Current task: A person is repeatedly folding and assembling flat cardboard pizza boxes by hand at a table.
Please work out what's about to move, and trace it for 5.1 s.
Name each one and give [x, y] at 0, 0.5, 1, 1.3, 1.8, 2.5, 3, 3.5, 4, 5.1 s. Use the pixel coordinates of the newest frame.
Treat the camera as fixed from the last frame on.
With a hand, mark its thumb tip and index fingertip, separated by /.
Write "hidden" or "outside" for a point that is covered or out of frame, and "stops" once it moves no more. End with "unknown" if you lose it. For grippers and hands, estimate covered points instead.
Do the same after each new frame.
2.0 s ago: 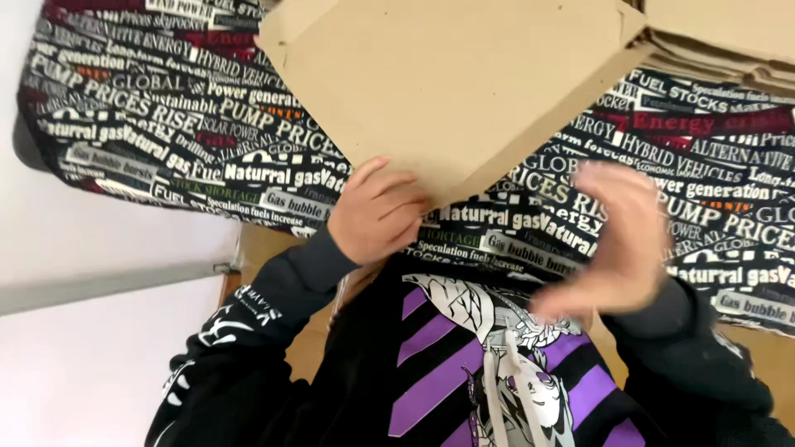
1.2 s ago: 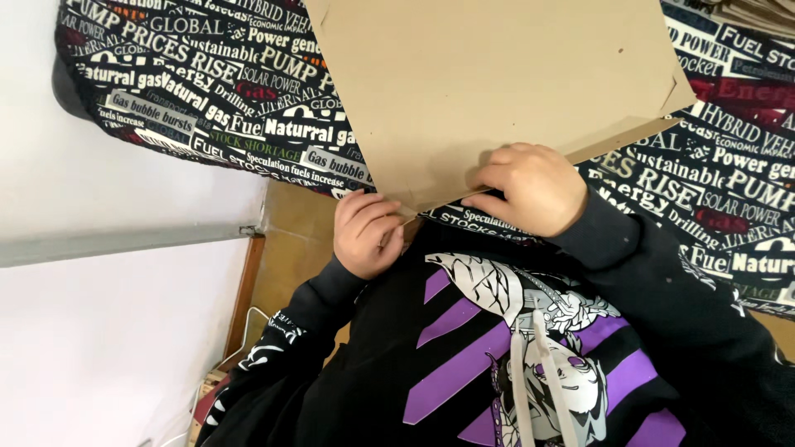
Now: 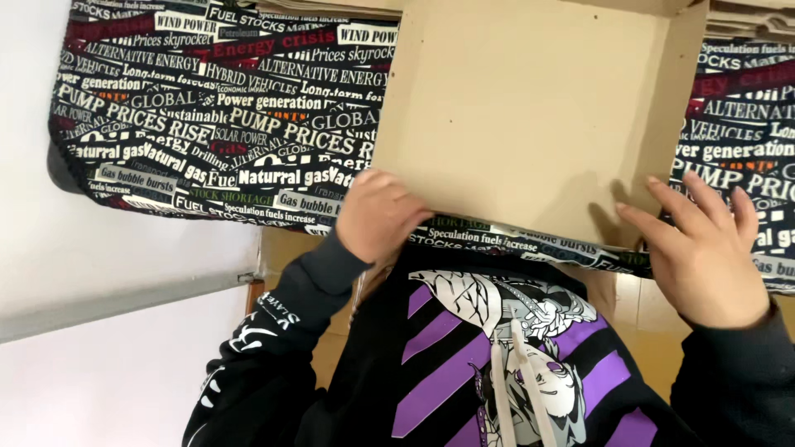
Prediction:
brown cardboard pizza box base: [532, 112] [551, 127] [551, 129] [562, 142] [534, 179] [526, 181] [577, 82] [553, 104] [552, 115] [557, 127]
left hand: [436, 213]/[424, 210] [396, 238]/[404, 223] [438, 241]/[431, 240] [414, 221]/[432, 216] [399, 153]/[426, 131] [412, 61]/[414, 56] [382, 22]/[389, 1] [373, 131]/[376, 91] [384, 174]/[393, 151] [396, 181]/[392, 181]
right hand: [666, 237]/[627, 216] [489, 251]/[484, 227] [467, 247]/[461, 238] [472, 263]/[466, 257] [538, 343]/[518, 282] [687, 255]/[681, 245] outside/[782, 93] [695, 56]/[690, 65] [693, 47]/[692, 44] [702, 47]/[696, 49]

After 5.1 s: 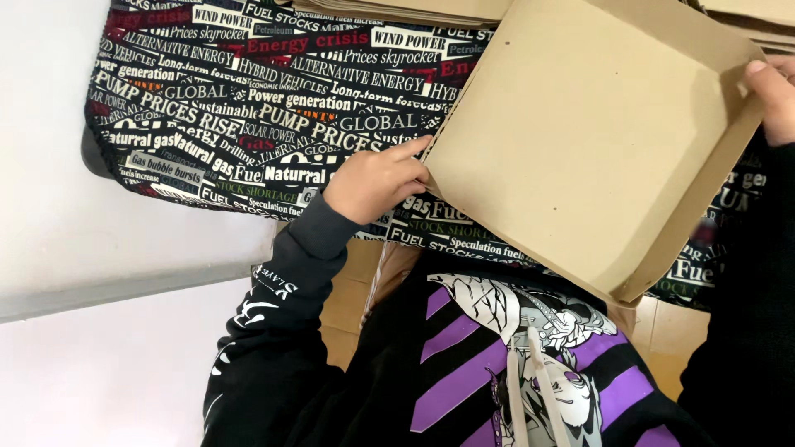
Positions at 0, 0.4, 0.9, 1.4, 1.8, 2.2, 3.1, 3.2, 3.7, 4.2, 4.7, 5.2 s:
brown cardboard pizza box base: [590, 139] [592, 143] [561, 112] [378, 27] [386, 18] stops
left hand: [423, 184]/[420, 183] [443, 221]/[449, 166] [377, 182]/[378, 184] [287, 141]/[286, 138] [293, 128]/[292, 117] [272, 130]/[265, 102] [509, 192]/[515, 172] [540, 205]/[555, 185] [572, 100]/[604, 90] [621, 24]/[618, 26] [582, 141]/[599, 98] [542, 196]/[552, 187]
right hand: [750, 64]/[743, 67] [748, 64]/[745, 66] [766, 23]/[747, 13] [504, 68]/[527, 21] [482, 182]/[481, 126] [714, 36]/outside [653, 220]/[645, 211] [628, 247]/[623, 240] outside outside outside unknown

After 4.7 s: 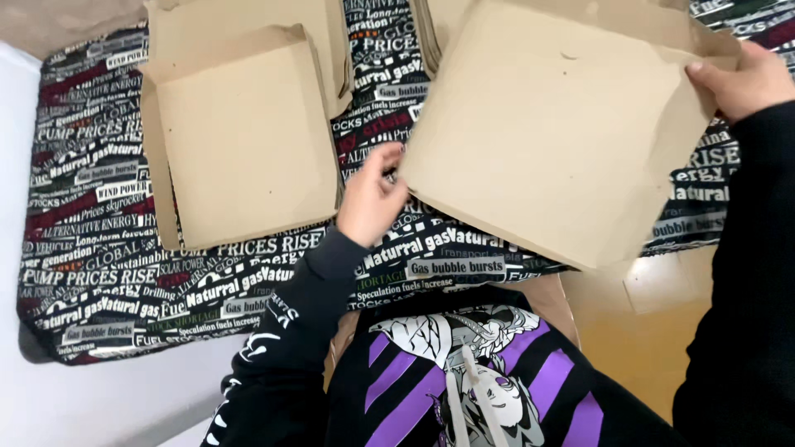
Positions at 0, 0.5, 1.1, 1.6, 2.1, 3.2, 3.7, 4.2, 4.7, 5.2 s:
brown cardboard pizza box lid: [562, 124] [486, 155] [520, 165] [533, 160] [534, 156] [568, 183] [539, 163] [543, 170] [532, 180] [505, 146]
left hand: [404, 183]/[402, 149] [410, 231]/[411, 221] [433, 256]/[435, 253] [455, 256]/[457, 250] [467, 249]/[462, 252] [443, 204]/[447, 218] [459, 247]/[469, 258] [446, 178]/[446, 156] [422, 190]/[420, 163] [472, 207]/[457, 177]

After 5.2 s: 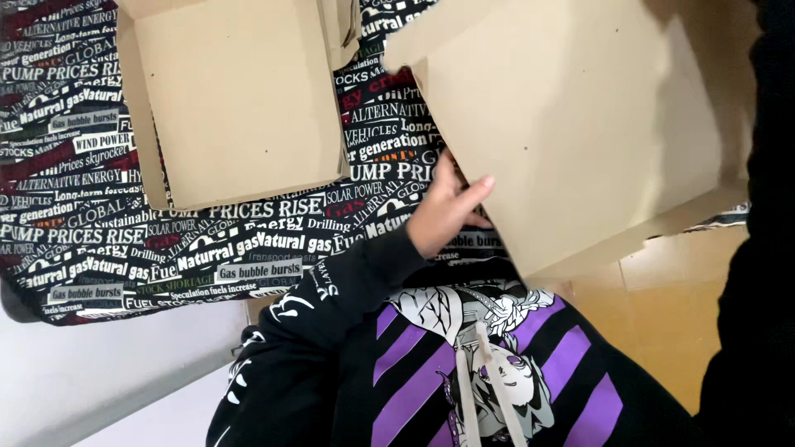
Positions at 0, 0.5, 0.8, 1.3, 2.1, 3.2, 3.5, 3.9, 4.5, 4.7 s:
brown cardboard pizza box base: [234, 97] [234, 97] [234, 97] [234, 97] [234, 97] [234, 97] [234, 97] [234, 97] [259, 112] [266, 116]
brown cardboard pizza box lid: [571, 118] [568, 124] [565, 129] [566, 130] [570, 138] [496, 105] [519, 61] [407, 71] [244, 90] [256, 88]
left hand: [492, 181]/[474, 147] [512, 289]/[514, 284] [418, 216]/[431, 201] [450, 227]/[443, 224] [436, 220]/[448, 194] [395, 163]/[385, 130] [399, 169]/[381, 129] [298, 209]/[283, 175] [103, 136]/[141, 146] [127, 118]/[166, 145]

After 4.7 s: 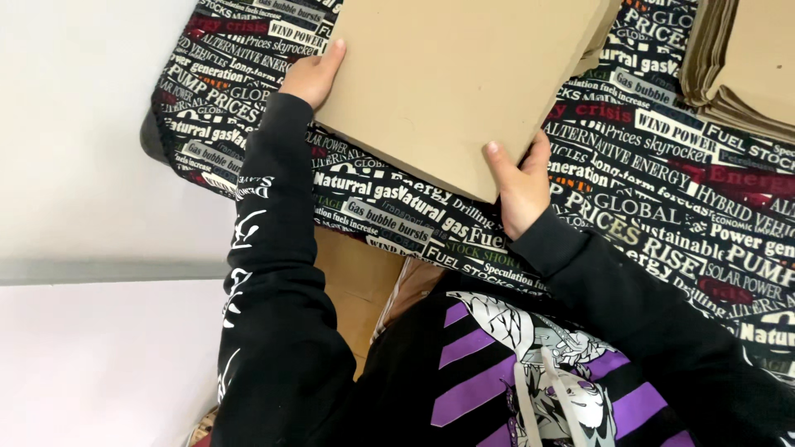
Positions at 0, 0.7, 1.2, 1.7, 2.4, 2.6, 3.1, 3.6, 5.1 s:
brown cardboard pizza box lid: [462, 68] [520, 78] [588, 212] [578, 213] [605, 204] [603, 207] [583, 215] [570, 209] [606, 185]
left hand: [341, 41]/[343, 77] [402, 95]/[381, 115] [444, 214]/[432, 219] [487, 95]/[476, 84] [555, 77]/[520, 84] [558, 67]/[519, 73] [546, 76]/[502, 95] [543, 77]/[513, 91] [416, 211]/[417, 182]
right hand: [494, 146]/[521, 123] [561, 173]/[594, 141] [677, 307]/[679, 270] [675, 300]/[678, 269] [688, 310]/[698, 267] [699, 305]/[704, 269] [682, 290]/[706, 254] [693, 130]/[714, 101] [698, 292]/[685, 250]

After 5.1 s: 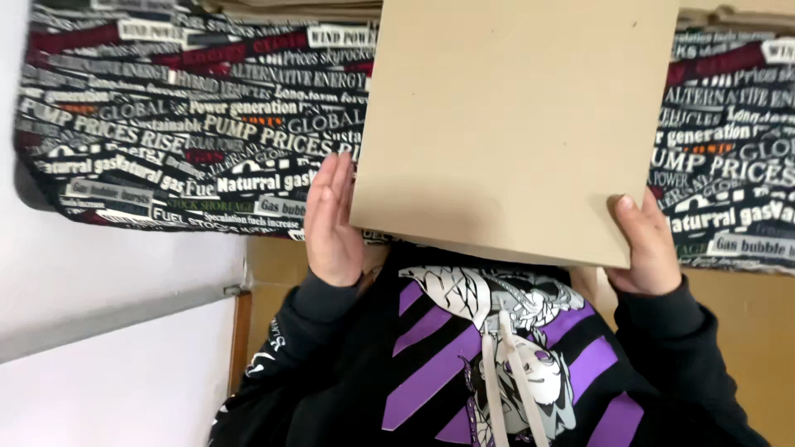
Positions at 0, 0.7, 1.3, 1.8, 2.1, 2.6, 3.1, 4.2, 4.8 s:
brown cardboard pizza box lid: [512, 118] [527, 49] outside outside outside outside outside hidden hidden
brown cardboard pizza box base: outside outside outside outside outside outside outside [372, 86] [365, 97]
left hand: [331, 194]/[330, 163] [439, 255]/[453, 211] [106, 33]/[121, 15] outside outside outside [415, 15]/outside [356, 231]/[363, 228] [367, 238]/[353, 231]
right hand: [617, 201]/[603, 163] [565, 233]/[605, 178] [585, 201]/[619, 169] [590, 197]/[611, 177] [590, 193]/[612, 173] [575, 199]/[593, 181] [575, 207]/[588, 185] [396, 221]/[391, 199] [381, 225]/[388, 214]

